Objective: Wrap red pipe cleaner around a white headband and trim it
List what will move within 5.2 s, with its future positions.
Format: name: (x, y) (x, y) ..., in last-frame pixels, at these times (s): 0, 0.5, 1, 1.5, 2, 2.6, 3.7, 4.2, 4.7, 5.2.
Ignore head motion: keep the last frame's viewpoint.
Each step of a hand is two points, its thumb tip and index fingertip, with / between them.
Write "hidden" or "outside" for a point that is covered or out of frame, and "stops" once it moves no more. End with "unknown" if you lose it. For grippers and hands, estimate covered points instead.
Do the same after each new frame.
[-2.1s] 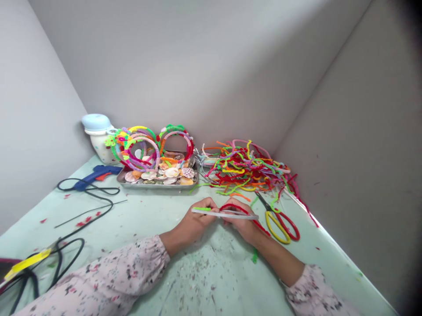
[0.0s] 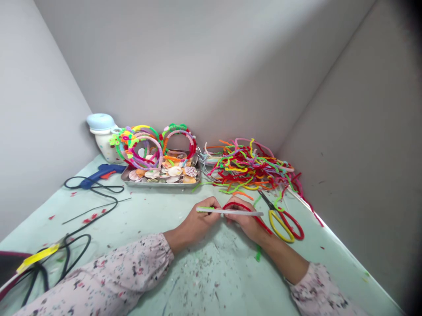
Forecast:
white headband with green-wrapped end: (230, 212) (230, 211) (230, 210) (229, 209) (230, 208) (230, 209) (229, 194) (227, 187) (227, 186) (228, 181)
red pipe cleaner: (248, 210) (249, 209) (249, 208) (248, 208) (249, 209) (249, 211) (242, 201) (243, 201) (240, 197) (239, 195)
left hand: (218, 213)/(220, 216) (219, 213)/(220, 215) (218, 213)/(220, 216) (220, 211)/(220, 215) (220, 211)/(221, 216) (218, 213)/(220, 216) (217, 204)/(216, 209) (217, 205)/(216, 210) stops
right hand: (226, 213)/(227, 214) (226, 213)/(227, 214) (226, 213)/(227, 215) (225, 212)/(227, 214) (225, 212)/(226, 215) (226, 212)/(225, 213) (226, 207)/(226, 204) (223, 213)/(221, 205) stops

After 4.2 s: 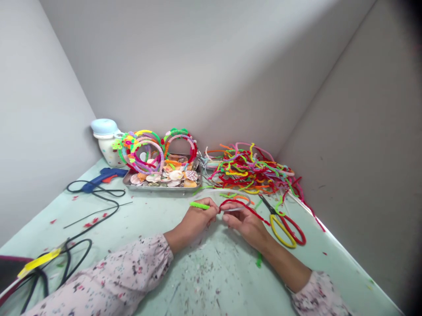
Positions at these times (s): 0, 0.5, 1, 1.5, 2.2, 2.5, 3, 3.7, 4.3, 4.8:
red pipe cleaner: (243, 205) (241, 201) (239, 198) (233, 196) (228, 201) (232, 200) (235, 200) (234, 198) (231, 196) (231, 196)

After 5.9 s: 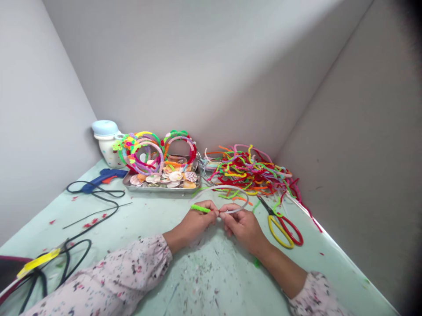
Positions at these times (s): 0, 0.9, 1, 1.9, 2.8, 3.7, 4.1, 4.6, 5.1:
white headband with green-wrapped end: (228, 187) (229, 192) (229, 195) (228, 201) (215, 169) (227, 181) (228, 187) (225, 180) (227, 180)
red pipe cleaner: (219, 212) (219, 213) (219, 213) (222, 215) (230, 215) (236, 241) stops
left hand: (218, 214)/(216, 218) (219, 212)/(216, 218) (219, 212)/(216, 218) (220, 212)/(217, 218) (212, 207)/(210, 210) (218, 216)/(217, 220) (216, 214)/(214, 218) (214, 215)/(213, 218) (218, 215)/(219, 215)
right hand: (222, 213)/(220, 213) (223, 213)/(220, 212) (222, 213)/(219, 215) (227, 212)/(219, 212) (253, 197)/(245, 195) (221, 218)/(221, 219) (222, 218)/(221, 223) (224, 215)/(222, 211) (227, 212)/(223, 214)

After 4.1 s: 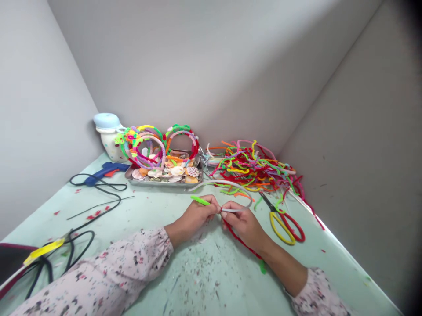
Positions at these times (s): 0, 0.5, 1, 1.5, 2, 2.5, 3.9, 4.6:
right hand: (223, 213)/(222, 218) (226, 210)/(224, 206) (230, 207)/(224, 209) (228, 207)/(224, 208) stops

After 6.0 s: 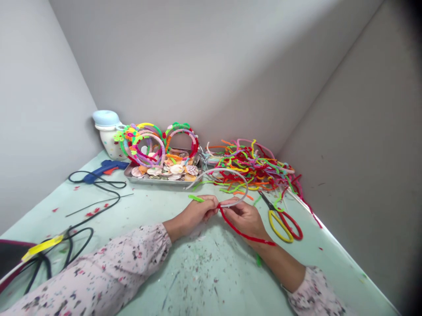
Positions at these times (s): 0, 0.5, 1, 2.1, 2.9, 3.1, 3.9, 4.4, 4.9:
white headband with green-wrapped end: (229, 170) (229, 171) (229, 175) (230, 197) (227, 208) (227, 207) (230, 216) (231, 216) (230, 210)
red pipe cleaner: (243, 234) (244, 226) (242, 204) (240, 199) (239, 198) (240, 199) (240, 198) (239, 196) (237, 193)
left hand: (214, 208)/(214, 213) (215, 208)/(214, 213) (218, 206)/(216, 213) (222, 205)/(219, 214) (222, 207)/(217, 213) (222, 207)/(218, 212) (226, 209)/(220, 215) (228, 212)/(222, 217) (219, 207)/(218, 213)
right hand: (224, 209)/(220, 205) (224, 209)/(220, 206) (224, 208)/(220, 206) (224, 207)/(222, 208) (227, 210)/(226, 219) (227, 209)/(223, 215) (225, 206)/(224, 211) (225, 206)/(226, 211) (228, 203)/(225, 208)

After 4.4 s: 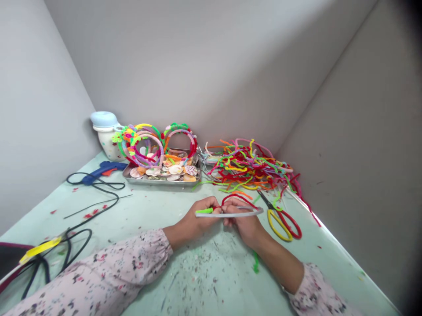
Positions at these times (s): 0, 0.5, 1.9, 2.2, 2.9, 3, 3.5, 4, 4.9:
white headband with green-wrapped end: (229, 215) (229, 209) (231, 203) (231, 203) (233, 194) (233, 194) (234, 193) (231, 202) (227, 208)
red pipe cleaner: (237, 196) (236, 192) (235, 188) (235, 188) (231, 193) stops
left hand: (226, 211)/(220, 216) (218, 206)/(217, 213) (217, 205)/(217, 212) (217, 206)/(218, 212) (216, 206)/(217, 213) (217, 206)/(218, 212) (220, 203)/(218, 214) (217, 205)/(216, 212) (217, 210)/(216, 216)

